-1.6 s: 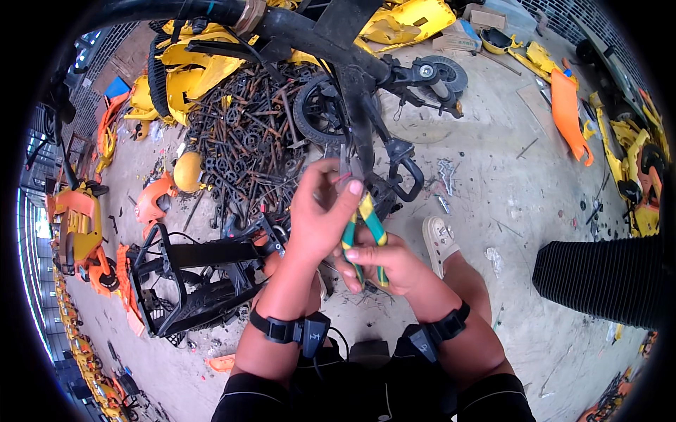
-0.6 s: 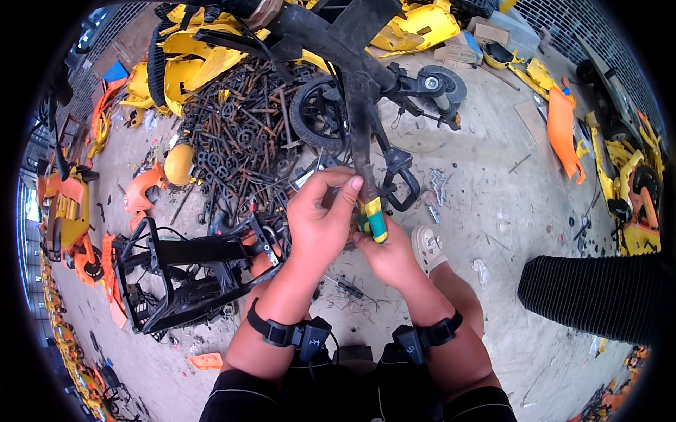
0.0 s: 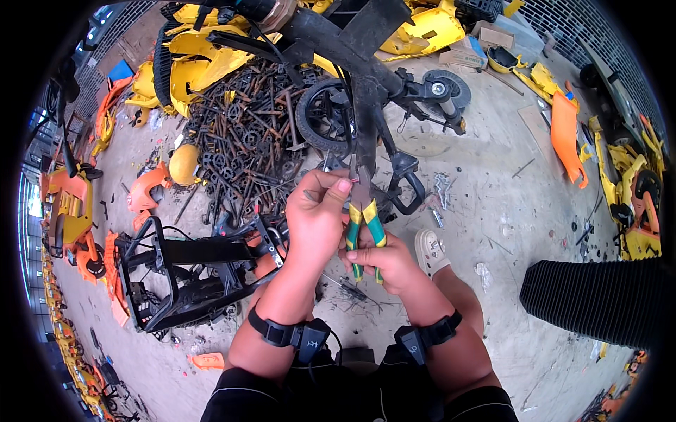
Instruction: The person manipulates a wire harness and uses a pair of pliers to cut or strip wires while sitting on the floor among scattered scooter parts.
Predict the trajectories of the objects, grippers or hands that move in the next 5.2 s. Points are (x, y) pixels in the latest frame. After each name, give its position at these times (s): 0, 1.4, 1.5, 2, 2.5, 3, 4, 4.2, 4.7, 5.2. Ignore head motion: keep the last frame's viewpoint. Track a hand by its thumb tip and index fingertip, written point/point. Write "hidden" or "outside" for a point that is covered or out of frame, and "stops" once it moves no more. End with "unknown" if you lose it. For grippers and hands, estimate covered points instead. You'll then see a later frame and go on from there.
green and yellow pliers: (363, 213) (367, 203) (366, 203) (371, 199) (372, 199) (360, 213) (377, 203) (380, 192) (358, 203) (407, 183)
short thin red wire: (352, 179) (353, 177) (348, 171) (337, 165) (351, 168) (344, 165) (336, 159) (336, 157) (340, 158) (365, 175)
left hand: (345, 179)/(348, 182) (349, 182)/(343, 186) (348, 181)/(342, 185) (338, 174)/(333, 179) (343, 168)/(347, 173) (337, 164)/(350, 169) (332, 160)/(343, 163) (329, 159)/(338, 160) (331, 157)/(336, 157) (357, 174)/(359, 176)
right hand: (351, 255)/(338, 231) (359, 239)/(358, 226) (359, 239)/(358, 226) (362, 233)/(360, 225) (356, 236)/(356, 229) (357, 265)/(338, 253) (374, 261)/(340, 227) (370, 245)/(352, 215) (354, 247)/(348, 226) (370, 209)/(380, 192)

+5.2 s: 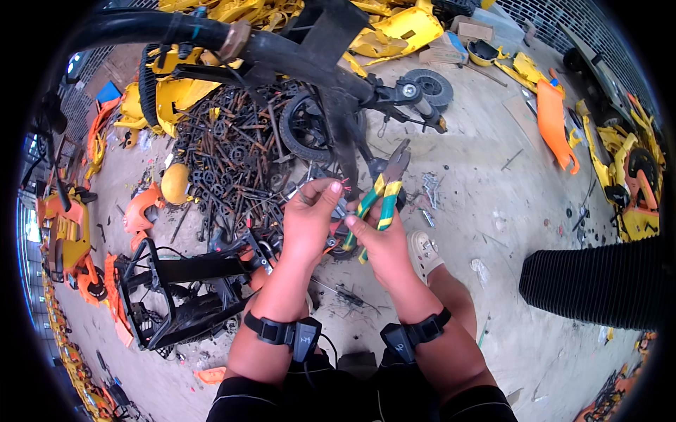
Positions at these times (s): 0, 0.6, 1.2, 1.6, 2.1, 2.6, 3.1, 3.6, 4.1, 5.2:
green and yellow pliers: (386, 189) (402, 183) (401, 182) (406, 181) (408, 182) (420, 183) (414, 183) (407, 181) (404, 190) (394, 203)
short thin red wire: (343, 185) (360, 197) (362, 200) (364, 198) (367, 201) (368, 201) (366, 201) (366, 209) (367, 207) (365, 225)
left hand: (335, 184)/(338, 186) (357, 198)/(357, 198) (359, 203)/(361, 202) (359, 204)/(359, 200) (363, 211)/(361, 202) (359, 208)/(356, 200) (359, 207)/(356, 201) (362, 216)/(361, 207) (366, 215)/(366, 208) (356, 242)/(356, 229)
right hand: (349, 217)/(360, 200) (363, 207)/(376, 190) (367, 206)/(381, 190) (371, 203)/(377, 189) (375, 201)/(378, 190) (384, 200)/(391, 185) (378, 202)/(387, 187) (374, 205)/(378, 190) (381, 207)/(385, 196) (377, 221)/(378, 202)

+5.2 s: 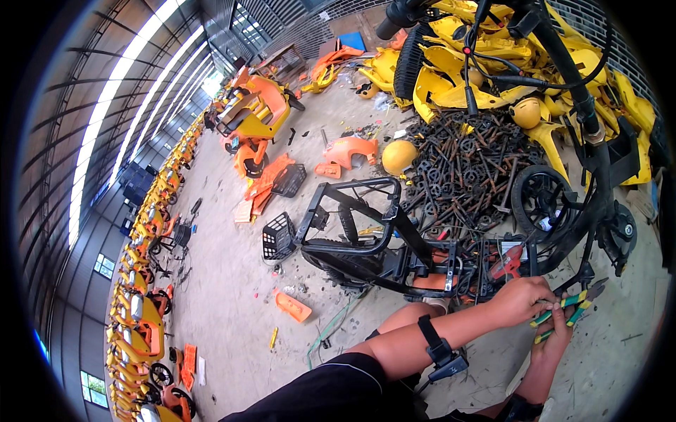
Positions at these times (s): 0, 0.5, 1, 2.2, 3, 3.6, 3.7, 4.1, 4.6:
green and yellow pliers: (575, 302) (571, 309) (564, 311) (511, 307) (519, 308) (526, 303) (527, 303) (542, 300) (536, 278)
short thin red wire: (553, 303) (546, 309) (533, 307) (522, 283) (521, 287) (529, 281) (532, 280) (542, 275) (538, 254)
left hand: (546, 309)/(553, 300) (535, 317)/(541, 310) (526, 311)/(526, 304) (518, 285)/(515, 285) (520, 289)/(515, 287) (527, 284)/(525, 283) (530, 283)/(527, 282) (546, 292)/(545, 282) (551, 281)/(548, 275)
right hand: (559, 306)/(564, 294) (551, 314)/(559, 302) (543, 318)/(552, 306) (488, 342)/(500, 312) (506, 339)/(518, 314) (505, 323)/(517, 310) (508, 320)/(517, 310) (524, 313)/(531, 302) (520, 298)/(527, 284)

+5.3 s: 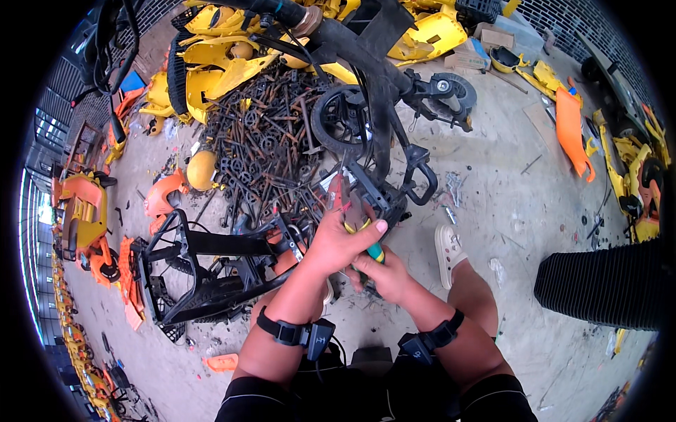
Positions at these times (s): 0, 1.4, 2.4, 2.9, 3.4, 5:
green and yellow pliers: (360, 228) (380, 219) (364, 238) (370, 215) (368, 189) (364, 235)
short thin red wire: (344, 208) (370, 194) (343, 214) (352, 188) (358, 162) (351, 213)
left hand: (381, 225)/(372, 224) (371, 212)/(357, 192) (343, 218)/(342, 219) (350, 191)/(347, 195) (355, 166)/(351, 169) (358, 226)/(350, 223)
right hand: (351, 257)/(351, 266) (366, 260)/(358, 259) (363, 270)/(359, 262) (365, 250)/(362, 247) (358, 222)/(357, 227) (358, 264)/(355, 266)

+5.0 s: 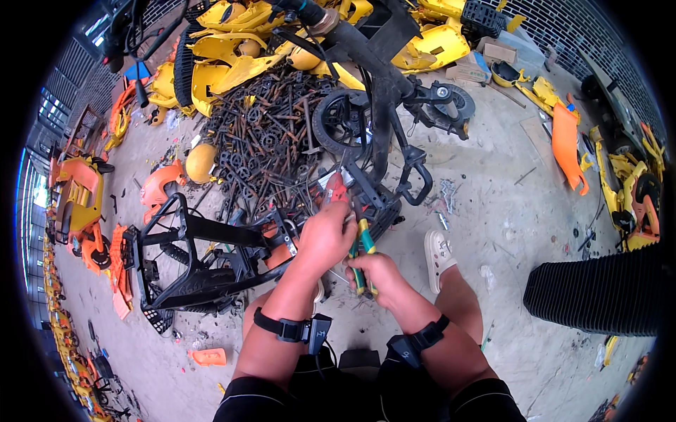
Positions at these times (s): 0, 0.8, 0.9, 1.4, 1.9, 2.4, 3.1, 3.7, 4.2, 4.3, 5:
green and yellow pliers: (359, 230) (370, 188) (371, 189) (382, 216) (387, 199) (377, 185) (343, 229) (392, 218) (373, 233) (370, 235) (366, 237)
short thin red wire: (349, 207) (349, 163) (349, 172) (375, 199) (382, 173) (368, 169) (329, 211) (329, 221) (356, 211) (354, 215) (349, 219)
left hand: (354, 219)/(347, 216) (348, 164)/(353, 171) (348, 173)/(351, 181) (374, 206)/(367, 207) (379, 175)/(375, 177) (371, 172)/(367, 178) (333, 215)/(330, 220) (331, 226)/(329, 229) (354, 226)/(348, 209) (353, 225)/(347, 208) (345, 224)/(346, 220)
right hand: (352, 258)/(349, 260) (359, 217)/(355, 222) (360, 221)/(355, 225) (373, 253)/(370, 250) (383, 232)/(383, 233) (388, 224)/(389, 221) (357, 268)/(361, 262) (375, 251)/(369, 246) (364, 264)/(361, 260) stops

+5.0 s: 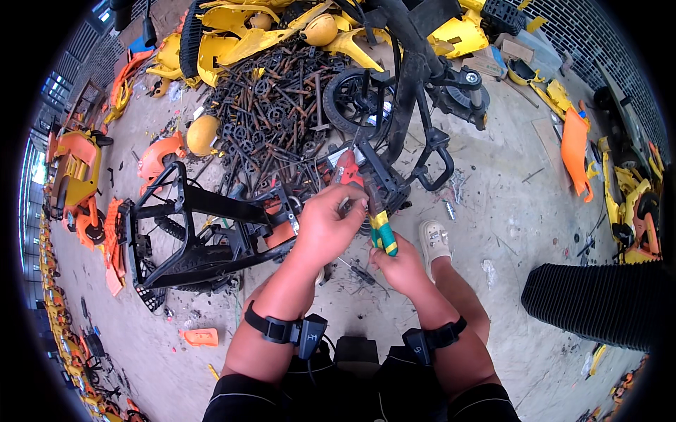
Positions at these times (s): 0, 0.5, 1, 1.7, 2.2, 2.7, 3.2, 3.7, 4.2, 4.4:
green and yellow pliers: (378, 219) (370, 215) (372, 215) (375, 218) (367, 217) (386, 194) (379, 168) (382, 176) (393, 196) (402, 195)
short thin red wire: (365, 199) (355, 195) (353, 197) (360, 210) (359, 209) (359, 181) (365, 167) (369, 161) (357, 170) (365, 168)
left hand: (362, 204)/(362, 199) (352, 200)/(352, 198) (348, 197)/(348, 195) (353, 211)/(355, 207) (355, 213)/(355, 211) (359, 183)/(357, 197) (366, 174)/(363, 167) (363, 156)/(372, 161) (341, 151)/(371, 164) (354, 147)/(378, 168)
right hand: (375, 251)/(373, 244) (368, 248)/(365, 242) (369, 243)/(369, 236) (372, 249)/(374, 238) (365, 249)/(365, 244) (371, 221)/(365, 224) (367, 195)/(362, 199) (368, 204)/(363, 206) (377, 223)/(374, 225) (386, 225)/(381, 227)

